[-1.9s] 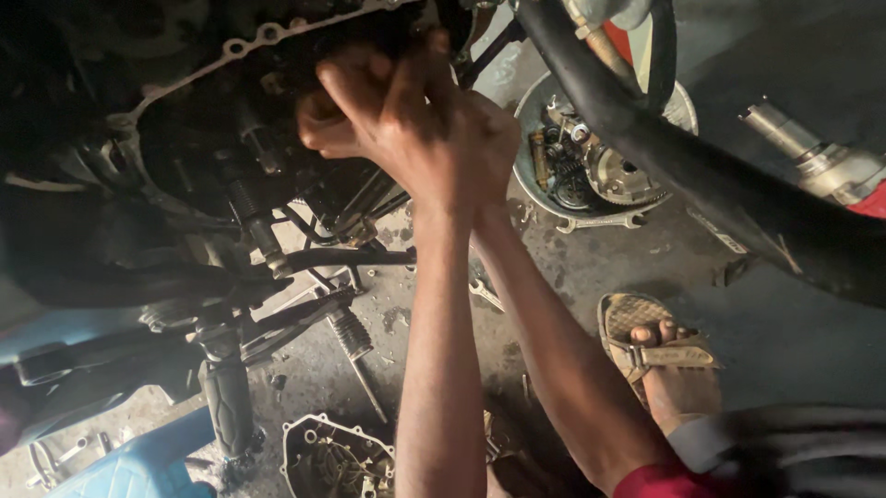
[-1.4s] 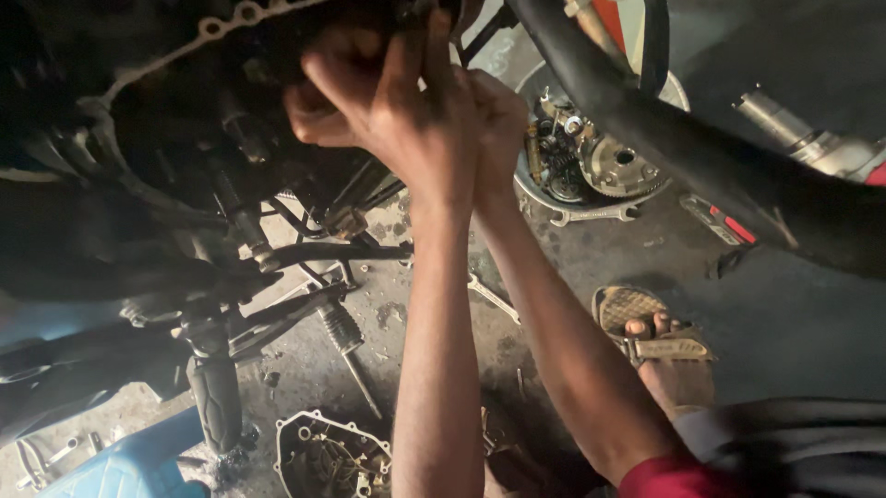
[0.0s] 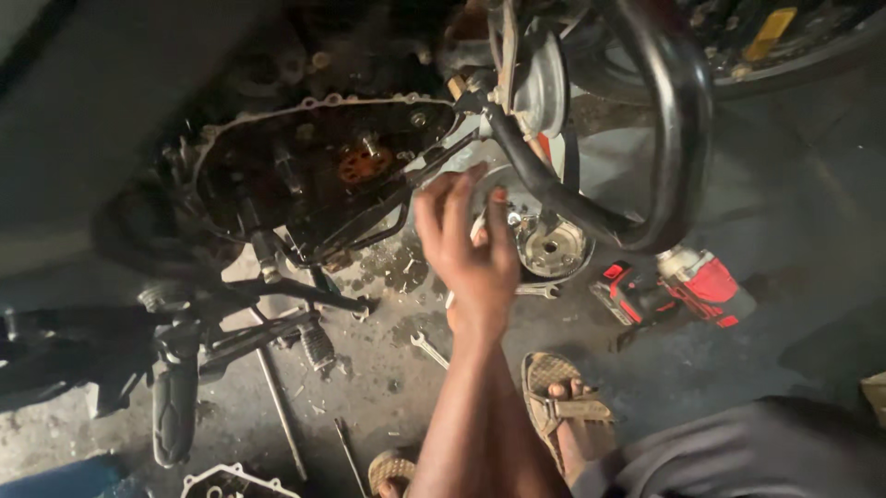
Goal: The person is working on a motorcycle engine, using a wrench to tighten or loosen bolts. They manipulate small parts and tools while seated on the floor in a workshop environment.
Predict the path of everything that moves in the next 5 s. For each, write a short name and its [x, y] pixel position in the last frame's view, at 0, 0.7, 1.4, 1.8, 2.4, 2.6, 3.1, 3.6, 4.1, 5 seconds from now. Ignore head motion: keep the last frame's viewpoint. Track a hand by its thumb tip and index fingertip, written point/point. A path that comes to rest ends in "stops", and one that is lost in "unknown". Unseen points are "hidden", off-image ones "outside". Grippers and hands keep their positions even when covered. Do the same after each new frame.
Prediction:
white-handled scraper knife: [478, 228] [496, 236] [494, 231] [447, 181] [570, 70] hidden hidden hidden hidden hidden
left hand: [497, 191]/[481, 168] [442, 210]/[432, 196] [447, 245]/[437, 231] [412, 259]/[404, 250] [484, 283]/[476, 273] [495, 294]/[488, 282] [505, 301]/[500, 290] [520, 281]/[510, 266] [775, 240]/[748, 206] [799, 241]/[774, 202]
right hand: [455, 188]/[446, 189] [493, 236]/[483, 227] [481, 214]/[480, 194] [450, 193]/[443, 179] [592, 78]/[583, 59] [589, 53]/[587, 30] [560, 51]/[555, 50] [583, 55]/[583, 43] [549, 79]/[543, 71] [539, 81]/[534, 67]

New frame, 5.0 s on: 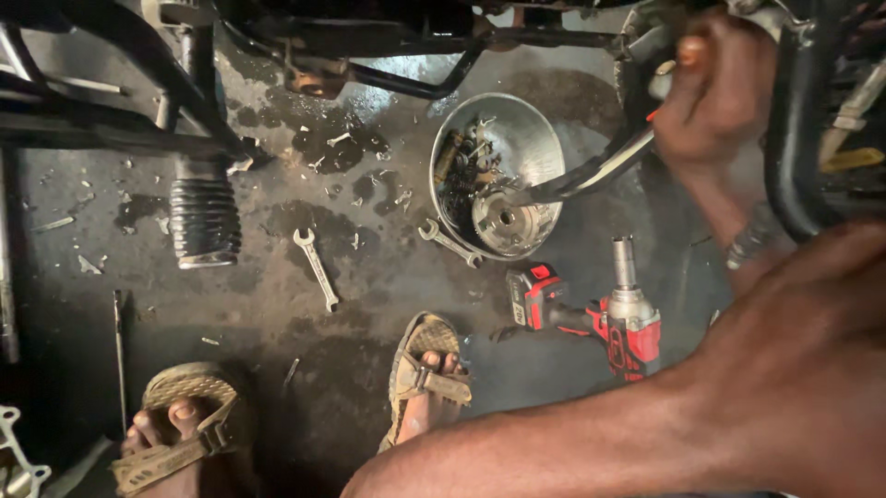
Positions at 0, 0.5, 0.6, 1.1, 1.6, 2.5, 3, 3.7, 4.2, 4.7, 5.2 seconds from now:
left hand: outside outside outside outside outside outside outside [704, 75]/[677, 59] [687, 6]/[697, 16] [686, 19]/[703, 30] [686, 20]/[704, 24]
right hand: [694, 44]/[702, 21] [707, 47]/[697, 34] [709, 50]/[698, 34] [721, 41]/[704, 32] [719, 53]/[702, 36] [727, 41]/[703, 27] [710, 41]/[695, 11] [721, 52]/[736, 13] [745, 41]/[724, 20] [755, 55]/[845, 9] [836, 53]/[785, 69]

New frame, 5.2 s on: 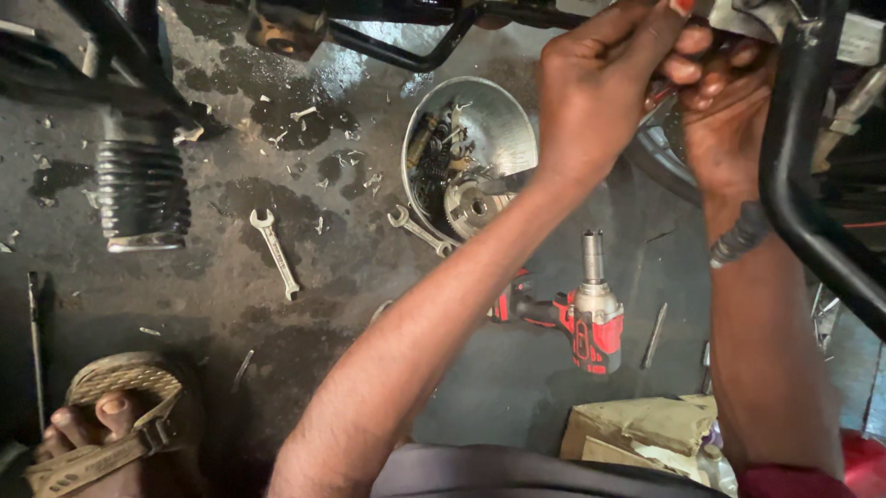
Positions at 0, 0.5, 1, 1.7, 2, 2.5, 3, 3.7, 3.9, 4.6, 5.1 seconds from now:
white-handled scraper knife: [741, 19] [747, 18] [748, 19] [748, 17] [746, 22] [755, 27] [765, 26] [779, 17] [779, 19] [779, 17] [762, 12]
left hand: [673, 16]/[689, 23] [673, 10]/[692, 28] [682, 5]/[699, 25] [687, 7]/[701, 35] [691, 6]/[704, 27] outside/[721, 7] outside outside/[738, 14] outside/[742, 15] [734, 1]/[745, 15] [676, 1]/[670, 10]
right hand: [800, 65]/[753, 77] [817, 50]/[754, 54] [830, 49]/[744, 40] [819, 48]/[754, 44] [790, 37]/[743, 38] [793, 38]/[745, 28] [799, 32]/[742, 23] [791, 32]/[758, 43] [795, 31]/[761, 47] [804, 37]/[767, 47] [823, 28]/[793, 14]

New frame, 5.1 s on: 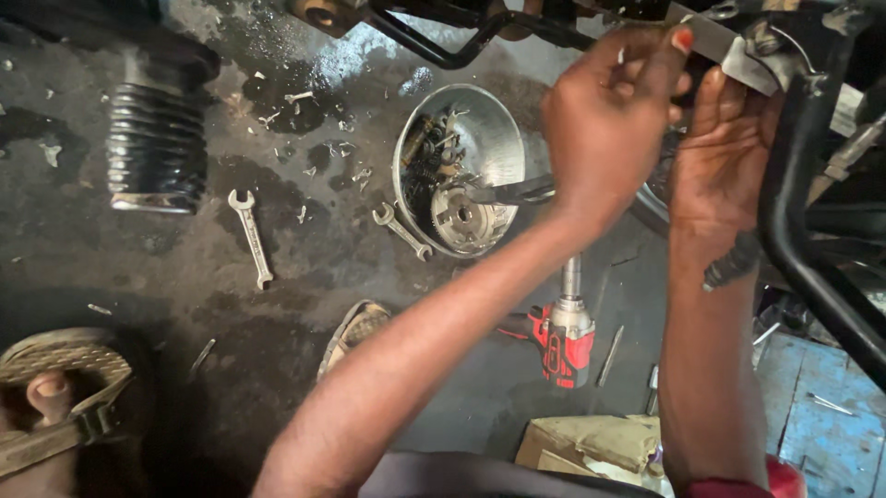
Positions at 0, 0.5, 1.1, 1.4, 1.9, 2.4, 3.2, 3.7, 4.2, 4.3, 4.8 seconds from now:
white-handled scraper knife: [749, 66] [752, 62] [746, 54] [746, 55] [749, 46] stops
left hand: [682, 43]/[674, 51] [685, 24]/[675, 14] [685, 20]/[678, 14] [684, 21]/[683, 9] [695, 10]/[690, 2] [686, 12]/[690, 4] [695, 11]/outside [689, 12]/[692, 5] [685, 16]/[694, 6] [688, 16]/[696, 3] [678, 28]/[671, 24]
right hand: [794, 89]/[770, 72] [791, 95]/[775, 74] [782, 86]/[766, 56] [781, 85]/[769, 49] [791, 79]/[775, 42] [784, 87]/[775, 48] stops

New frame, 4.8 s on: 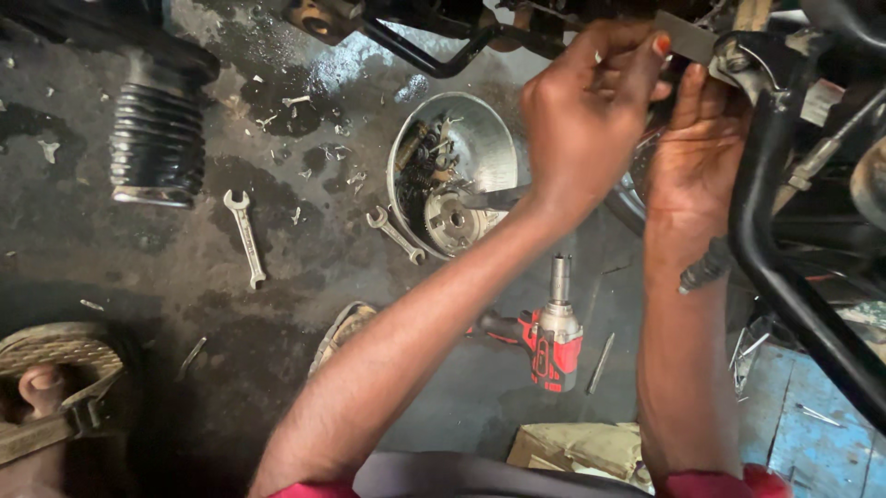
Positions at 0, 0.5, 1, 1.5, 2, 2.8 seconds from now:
white-handled scraper knife: [724, 62] [727, 58] [726, 56] [726, 55] [732, 49] [567, 226]
left hand: [657, 45]/[651, 41] [675, 44]/[673, 30] [662, 39]/[663, 22] [665, 36]/[662, 22] [683, 31]/[681, 11] [458, 205]/[461, 210]
right hand: [767, 99]/[753, 67] [770, 105]/[752, 59] [781, 105]/[758, 62] [775, 92]/[761, 48] [761, 76]/[750, 44] [553, 224]/[568, 206]

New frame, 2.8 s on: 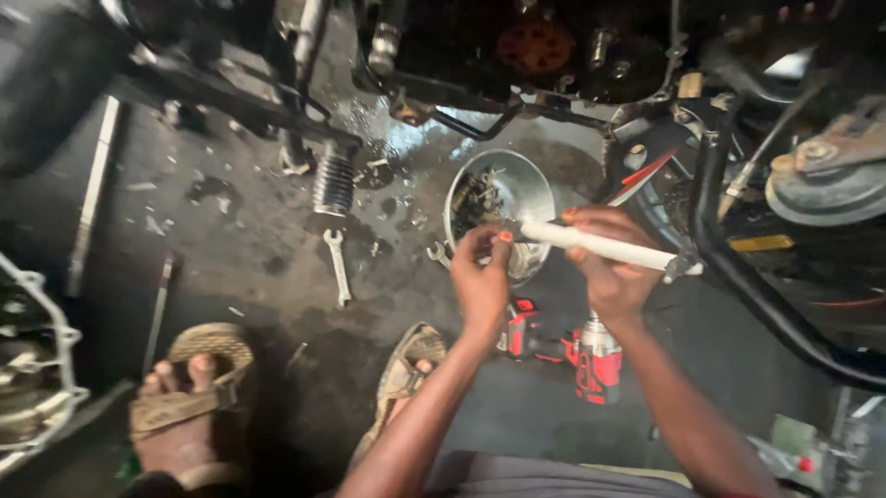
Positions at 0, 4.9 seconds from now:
right hand: [574, 238]/[584, 224] [532, 188]/[519, 188]

